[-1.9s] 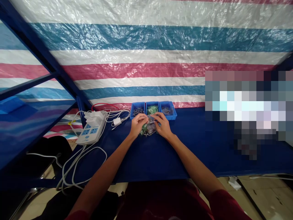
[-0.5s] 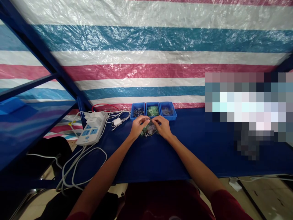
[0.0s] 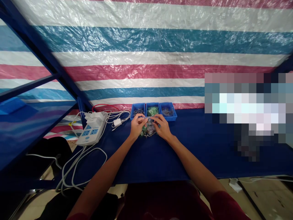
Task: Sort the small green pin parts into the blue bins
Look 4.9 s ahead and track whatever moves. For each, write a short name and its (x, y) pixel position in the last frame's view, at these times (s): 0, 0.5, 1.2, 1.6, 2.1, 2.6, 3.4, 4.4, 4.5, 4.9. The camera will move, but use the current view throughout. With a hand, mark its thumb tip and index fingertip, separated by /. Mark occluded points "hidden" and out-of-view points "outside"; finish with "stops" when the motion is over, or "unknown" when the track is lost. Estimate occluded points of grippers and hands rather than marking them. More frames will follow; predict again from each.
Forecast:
small clear bag of pins: (150, 122) (151, 122) (151, 124) (152, 122) (161, 112) (167, 112) hidden hidden hidden hidden
small bag of green pins: hidden hidden hidden hidden (161, 131) (162, 131) (150, 123) stops
left hand: (148, 119)/(145, 118) (150, 122)/(150, 121) (152, 124)/(150, 125) (149, 120)/(149, 120) (145, 118)/(146, 116) (147, 119)/(148, 118) stops
right hand: (154, 122)/(150, 120) (153, 121)/(152, 121) (153, 120)/(153, 123) (156, 119)/(152, 117) (161, 114)/(160, 115) (160, 130)/(163, 127) (152, 122)/(152, 124) (154, 121)/(152, 123) (153, 121)/(154, 125) (154, 121)/(152, 121)

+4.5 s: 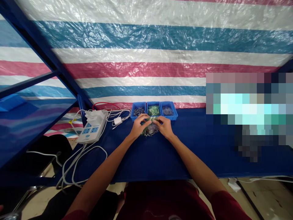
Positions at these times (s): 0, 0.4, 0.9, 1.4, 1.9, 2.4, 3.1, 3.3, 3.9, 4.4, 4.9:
left hand: (151, 121)/(150, 120) (150, 120)/(148, 119) (150, 120)/(150, 120) (149, 118)/(145, 114) (150, 121)/(148, 119) (150, 119)/(151, 120) (152, 122)/(151, 118) (150, 120)/(149, 119) (149, 119)/(150, 119) (150, 120)/(148, 119) (147, 117)/(144, 114)
right hand: (154, 120)/(154, 124) (155, 120)/(153, 120) (154, 120)/(152, 122) (155, 122)/(151, 118) (155, 119)/(153, 116) (158, 119)/(153, 123) (156, 118)/(156, 119) (154, 119)/(154, 123) (154, 119)/(154, 121) (153, 120)/(153, 122) (154, 122)/(150, 117)

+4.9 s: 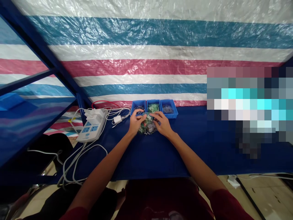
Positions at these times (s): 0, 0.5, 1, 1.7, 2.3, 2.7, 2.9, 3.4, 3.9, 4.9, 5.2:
small bag of green pins: (148, 118) (153, 114) (154, 108) (154, 109) hidden hidden hidden hidden hidden hidden hidden
small clear bag of pins: hidden (154, 126) (154, 126) (151, 124) (152, 121) (150, 119) (151, 121) (151, 121) (152, 121) (150, 118) (149, 120)
left hand: (147, 115)/(144, 112) (146, 115)/(145, 113) (144, 115)/(144, 114) (148, 128)/(146, 124) (151, 120)/(149, 121) (147, 116)/(147, 116) (149, 119)/(149, 119) (149, 119)/(149, 120) (150, 120)/(149, 120) (147, 116)/(146, 121) (147, 116)/(145, 123)
right hand: (154, 120)/(149, 116) (155, 115)/(155, 120) (155, 102)/(156, 102) (153, 126)/(154, 127) (154, 117)/(152, 117) (154, 119)/(151, 120) (154, 119)/(153, 120) (154, 118)/(152, 120) (154, 118)/(152, 120) (156, 118)/(151, 113) (153, 120)/(150, 118)

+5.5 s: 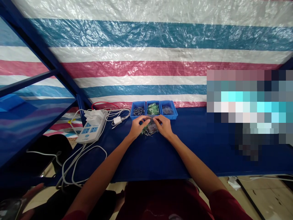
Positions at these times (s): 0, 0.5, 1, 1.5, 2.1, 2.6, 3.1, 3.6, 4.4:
small clear bag of pins: (152, 121) (150, 121) (151, 121) (150, 120) (165, 115) (168, 111) hidden hidden hidden
small clear bag of pins: hidden hidden hidden hidden (154, 126) (152, 126) (152, 125) (151, 119) (151, 121)
left hand: (149, 119)/(149, 119) (149, 118)/(147, 126) (150, 120)/(150, 120) (146, 117)/(147, 117) (146, 117)/(147, 118) (146, 119)/(148, 119) (147, 119)/(148, 120) (150, 121)/(150, 115) (149, 120)/(148, 120)
right hand: (154, 119)/(152, 121) (153, 121)/(150, 118) (153, 119)/(151, 119) (153, 120)/(154, 122) (163, 113)/(162, 112) (153, 127)/(154, 125) (156, 124)/(154, 123) (157, 118)/(152, 117) (153, 120)/(152, 122)

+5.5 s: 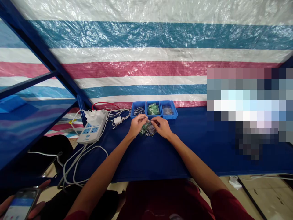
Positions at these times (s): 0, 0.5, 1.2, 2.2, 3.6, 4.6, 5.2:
small clear bag of pins: (149, 122) (150, 120) (148, 118) (150, 121) (152, 118) (148, 116) (152, 122)
left hand: (148, 119)/(148, 119) (149, 120)/(147, 119) (148, 118)/(145, 114) (147, 118)/(147, 115) (150, 120)/(150, 118) (149, 119)/(146, 112) (151, 122)/(151, 120)

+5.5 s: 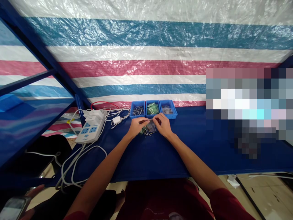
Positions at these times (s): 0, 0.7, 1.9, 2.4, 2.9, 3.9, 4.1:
small clear bag of pins: (151, 122) (150, 121) (147, 122) (150, 121) (150, 120) (147, 119) (150, 116)
left hand: (150, 121)/(149, 121) (149, 120)/(150, 119) (146, 120)/(145, 122) (149, 120)/(148, 120) (148, 120)/(148, 119) (141, 113)/(144, 119) (146, 118)/(147, 115)

